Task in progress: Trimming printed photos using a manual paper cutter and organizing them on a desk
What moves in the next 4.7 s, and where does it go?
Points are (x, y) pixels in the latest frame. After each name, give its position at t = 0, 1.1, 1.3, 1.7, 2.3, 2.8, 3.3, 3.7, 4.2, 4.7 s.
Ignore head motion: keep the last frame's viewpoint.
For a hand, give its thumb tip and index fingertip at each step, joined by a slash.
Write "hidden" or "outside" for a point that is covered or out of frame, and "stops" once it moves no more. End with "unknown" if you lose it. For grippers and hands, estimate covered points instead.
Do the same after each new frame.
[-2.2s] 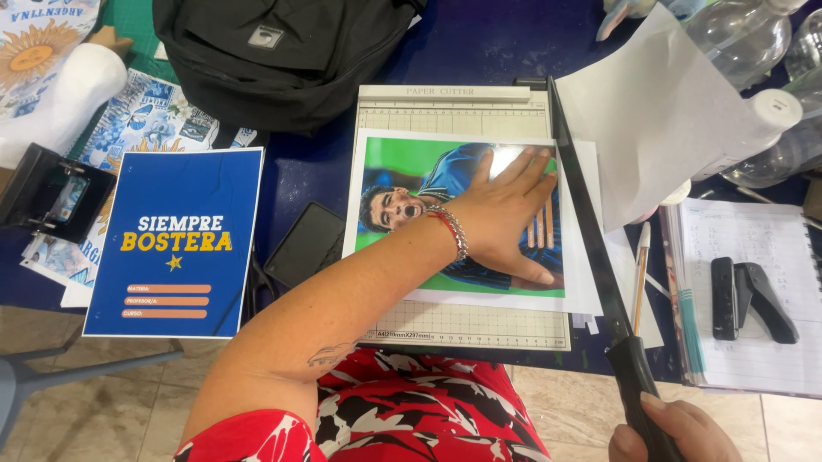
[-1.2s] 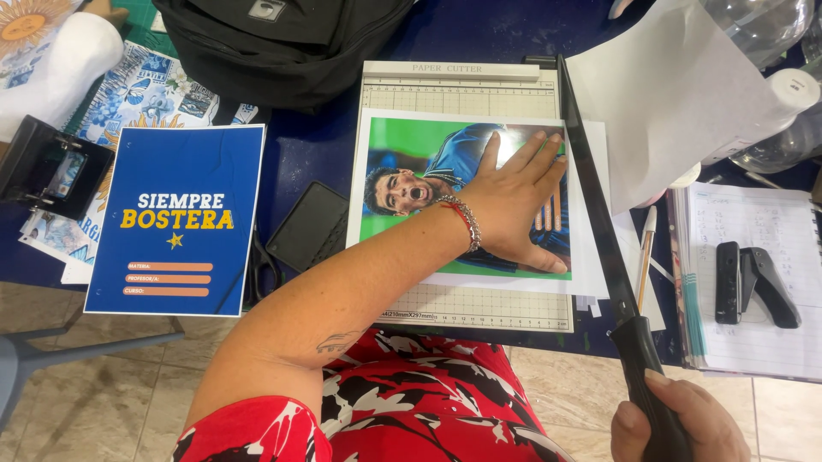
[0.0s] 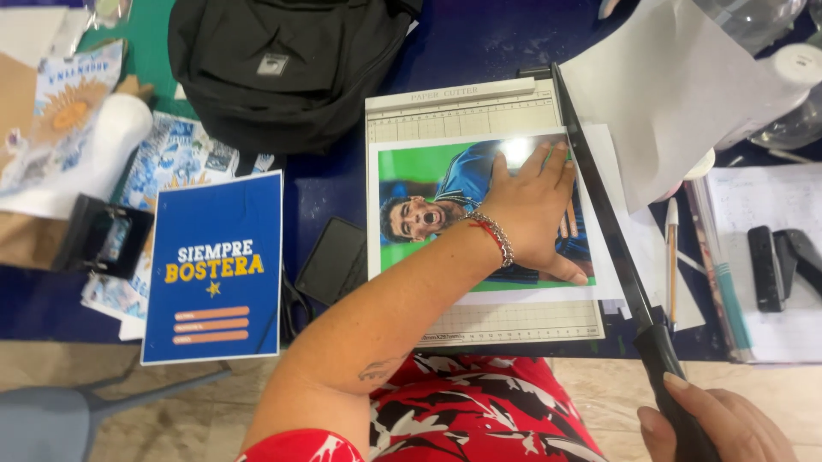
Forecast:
printed photo of a soccer player: (485, 216) (492, 224) (492, 223) (496, 220) (455, 312) (445, 274) (491, 231) stops
black paper cutter blade arm: (627, 272) (602, 254) (600, 253) (598, 254) (668, 292) (664, 293) (636, 273) (638, 280) stops
left hand: (585, 285)/(572, 163) (589, 292)/(576, 166) (587, 292)/(576, 167) (589, 292)/(577, 167) (490, 328)/(494, 267) (535, 320)/(557, 245) (581, 261)/(569, 169) stops
right hand: (648, 398)/(674, 375) (602, 406)/(644, 357) (601, 411)/(640, 358) (598, 403)/(632, 355) (696, 424)/(782, 402) (675, 416)/(746, 399) (660, 410)/(698, 382) (655, 414)/(693, 390) stops

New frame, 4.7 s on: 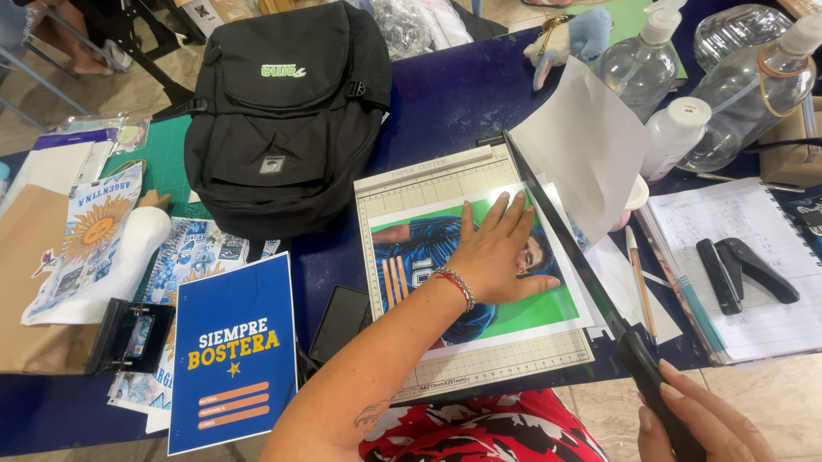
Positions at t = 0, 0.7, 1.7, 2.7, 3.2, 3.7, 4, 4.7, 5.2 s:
printed photo of a soccer player: (478, 275) (472, 272) (472, 274) (474, 276) (474, 274) (475, 270) (476, 270) (474, 269) (459, 287)
black paper cutter blade arm: (601, 298) (601, 302) (603, 306) (598, 299) (598, 301) (594, 303) (589, 305) (571, 285) (626, 293)
left hand: (558, 283)/(532, 210) (559, 286)/(532, 211) (560, 308)/(530, 209) (558, 307)/(529, 209) (559, 309)/(529, 209) (561, 309)/(531, 208) (562, 308)/(531, 209) (561, 310)/(532, 210) (515, 309)/(502, 238)
right hand: (645, 406)/(668, 388) (649, 408)/(669, 389) (637, 416)/(659, 380) (631, 405)/(650, 366) (627, 413)/(645, 354) (624, 422)/(640, 364) (618, 425)/(633, 373) (609, 429)/(624, 381) (684, 441)/(738, 406)

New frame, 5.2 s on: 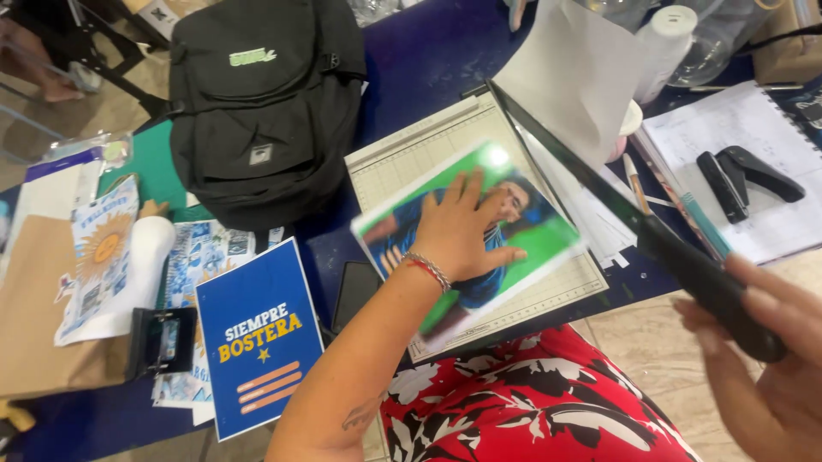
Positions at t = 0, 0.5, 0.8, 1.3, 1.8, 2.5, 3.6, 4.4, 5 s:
printed photo of a soccer player: (465, 244) (470, 241) (481, 217) (486, 212) (486, 211) (484, 213) (484, 214) (485, 214) (473, 236)
black paper cutter blade arm: (629, 216) (628, 216) (628, 217) (623, 218) (623, 219) (620, 217) (599, 225) (578, 215) (614, 222)
left hand: (523, 256)/(500, 188) (534, 217)/(518, 169) (547, 186)/(515, 138) (548, 179)/(513, 131) (547, 178)/(513, 130) (556, 201)/(510, 131) (559, 219)/(509, 131) (561, 218)/(512, 128) (504, 241)/(475, 188)

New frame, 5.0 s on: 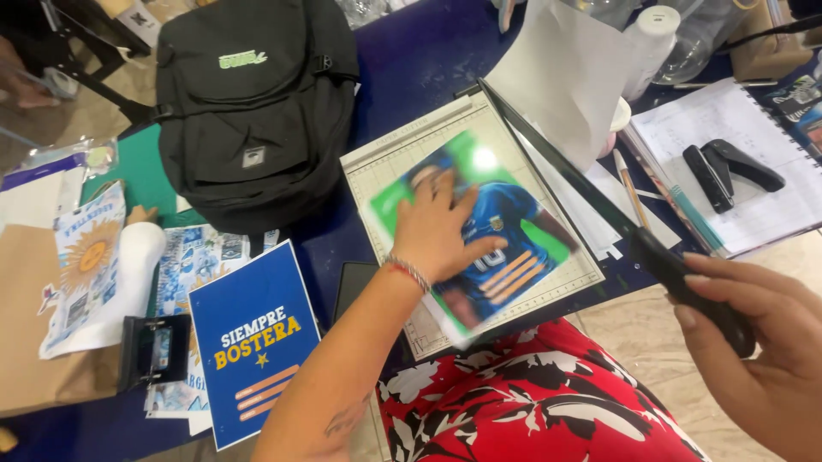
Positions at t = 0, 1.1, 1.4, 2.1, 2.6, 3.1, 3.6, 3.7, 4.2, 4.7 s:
printed photo of a soccer player: (473, 235) (490, 227) (489, 221) stops
left hand: (504, 238)/(473, 188) (543, 216)/(514, 149) (545, 205)/(512, 141) stops
right hand: (684, 312)/(699, 286) (666, 298)/(688, 268) (664, 296)/(687, 271) (660, 300)/(685, 272) stops

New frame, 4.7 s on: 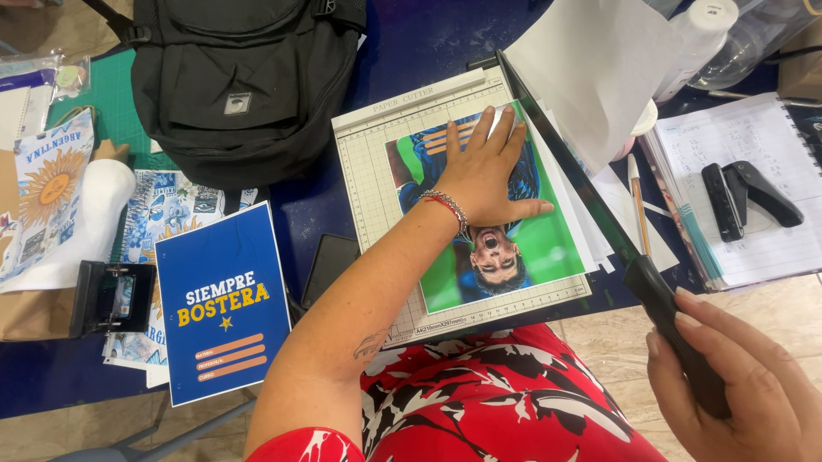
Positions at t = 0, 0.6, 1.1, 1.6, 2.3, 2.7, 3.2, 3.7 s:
printed photo of a soccer player: (484, 208) (485, 207) (484, 209) (484, 213) (490, 213) (486, 217) (483, 213) (464, 243)
black paper cutter blade arm: (614, 234) (614, 233) (614, 236) (602, 222) (584, 219) (572, 211) (561, 203) (567, 226)
left hand: (552, 210)/(523, 125) (553, 210)/(524, 125) (555, 215)/(524, 126) (556, 221)/(521, 116) (559, 221)/(523, 116) (558, 225)/(523, 117) (555, 223)/(521, 117) (484, 257)/(453, 190)
right hand: (648, 340)/(687, 322) (646, 342)/(687, 320) (649, 341)/(684, 319) (647, 331)/(671, 292) (618, 350)/(636, 277) (619, 362)/(625, 294) (603, 351)/(613, 295) (577, 372)/(586, 349)

